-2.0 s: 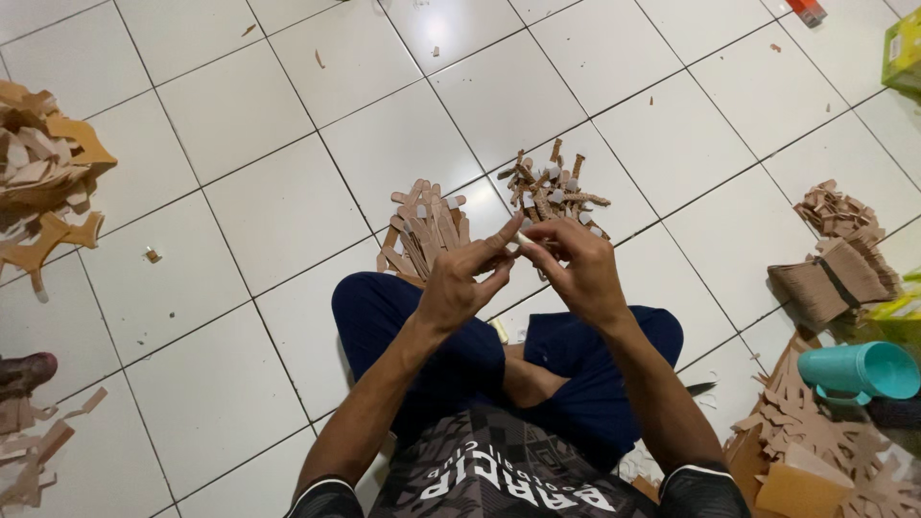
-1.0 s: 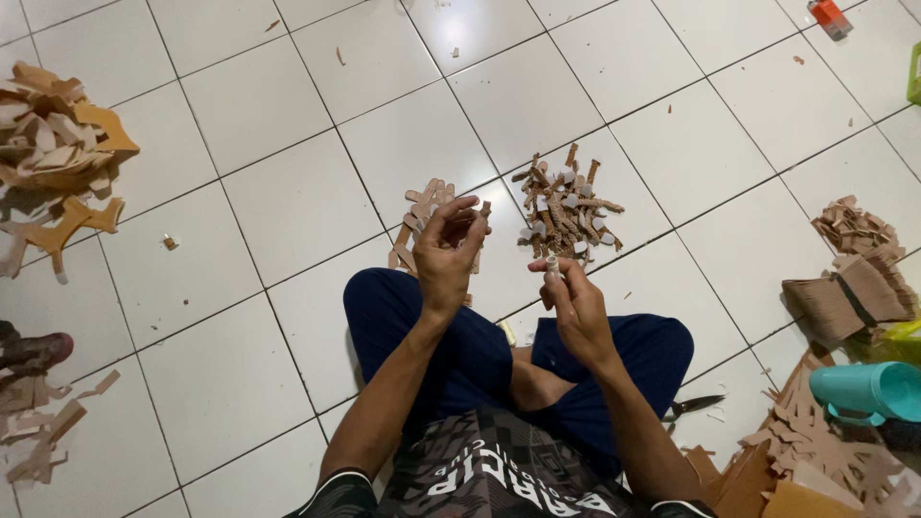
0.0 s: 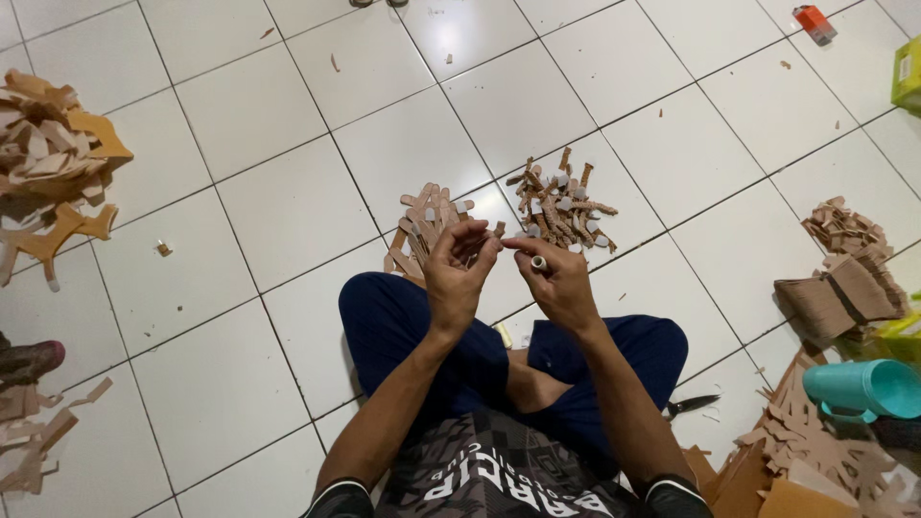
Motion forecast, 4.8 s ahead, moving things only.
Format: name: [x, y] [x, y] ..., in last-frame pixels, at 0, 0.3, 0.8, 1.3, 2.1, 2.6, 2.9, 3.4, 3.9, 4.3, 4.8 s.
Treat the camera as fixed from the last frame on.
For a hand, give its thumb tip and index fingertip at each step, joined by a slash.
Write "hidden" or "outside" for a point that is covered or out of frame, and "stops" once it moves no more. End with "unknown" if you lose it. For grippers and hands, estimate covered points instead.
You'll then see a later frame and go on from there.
small white tube: [538, 263] [547, 307] [550, 263] [565, 272] [594, 270] [586, 279] [570, 280] [544, 304] [606, 284] [555, 292] [525, 301]
braided brown leather strip: [495, 233] [459, 213] [518, 269] [523, 290] [556, 288] [539, 300] [526, 293] [504, 306] [486, 285] stops
left hand: [496, 246]/[487, 228] [472, 220]/[450, 202] [514, 269]/[516, 266] [521, 283]/[524, 264] [494, 294]/[498, 302] [529, 292]/[531, 284] [510, 271]/[519, 275] [488, 281]/[498, 287] [479, 257]/[487, 260] [488, 264]/[494, 263] [496, 269]/[502, 268]
right hand: [517, 254]/[506, 240] [515, 293]/[509, 302] [530, 260]/[523, 244] [538, 275]/[528, 258] [562, 264]/[561, 262] [555, 279]/[548, 269] [539, 278]/[532, 269] [517, 296]/[515, 288] [576, 264]/[576, 261] [527, 285]/[528, 271] [500, 291]/[500, 283]

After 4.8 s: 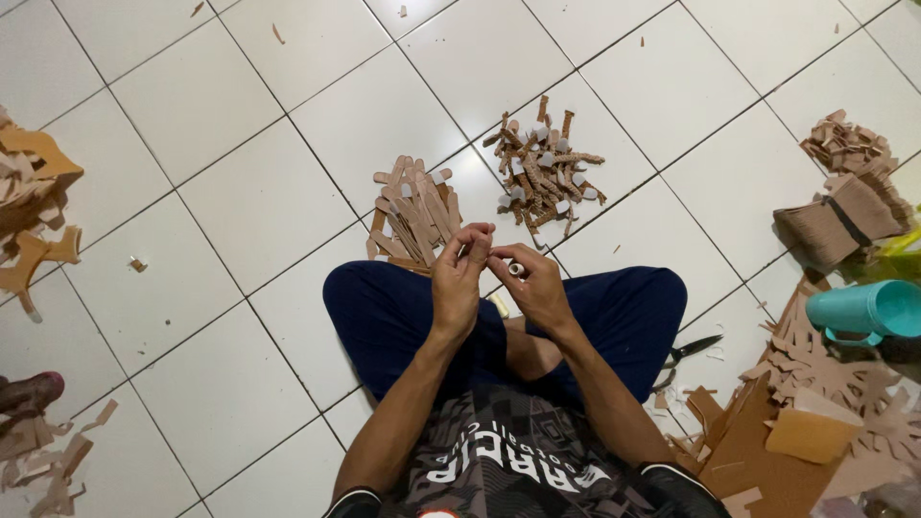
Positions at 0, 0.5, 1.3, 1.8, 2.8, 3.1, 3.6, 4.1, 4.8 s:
small white tube: [515, 269] [528, 282] [586, 211] [673, 242] [542, 244] [540, 254] [532, 265] [542, 255] [549, 237]
braided brown leather strip: [482, 253] [506, 266] [578, 158] stops
flat slit tan leather strip: hidden hidden hidden [406, 223] [507, 272] [500, 264] [507, 271] [509, 261] [517, 260]
left hand: [481, 241]/[488, 238] [492, 272]/[497, 282] [452, 243]/[450, 231] [432, 192]/[421, 170] [503, 264]/[502, 259] [499, 254]/[495, 248] [496, 252]/[502, 254] [504, 248]/[508, 245] [512, 261]/[513, 251]
right hand: [489, 263]/[488, 254] [510, 264]/[510, 267] [582, 192]/[569, 218] [705, 202]/[679, 231] [515, 238]/[510, 247] [513, 250]/[508, 249] [510, 252]/[517, 246] [517, 246]/[519, 241] [517, 231]/[515, 243]

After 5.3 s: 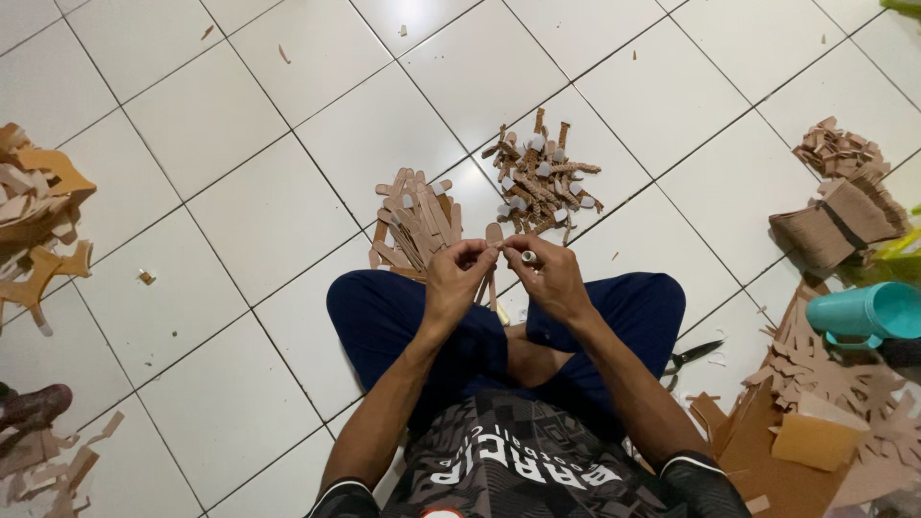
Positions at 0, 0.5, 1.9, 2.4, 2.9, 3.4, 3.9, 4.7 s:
small white tube: [528, 258] [533, 265] [545, 248] [535, 256] [531, 253] [538, 251] [534, 240] [534, 253]
flat slit tan leather strip: [491, 262] [505, 256] [503, 248] [501, 250] stops
right hand: [505, 253]/[504, 244] [513, 250]/[518, 246] [511, 242]/[505, 236] [508, 254]/[509, 247] [503, 253]/[505, 251] [501, 247]/[500, 244] [505, 228]/[496, 235] [505, 249]/[507, 242]

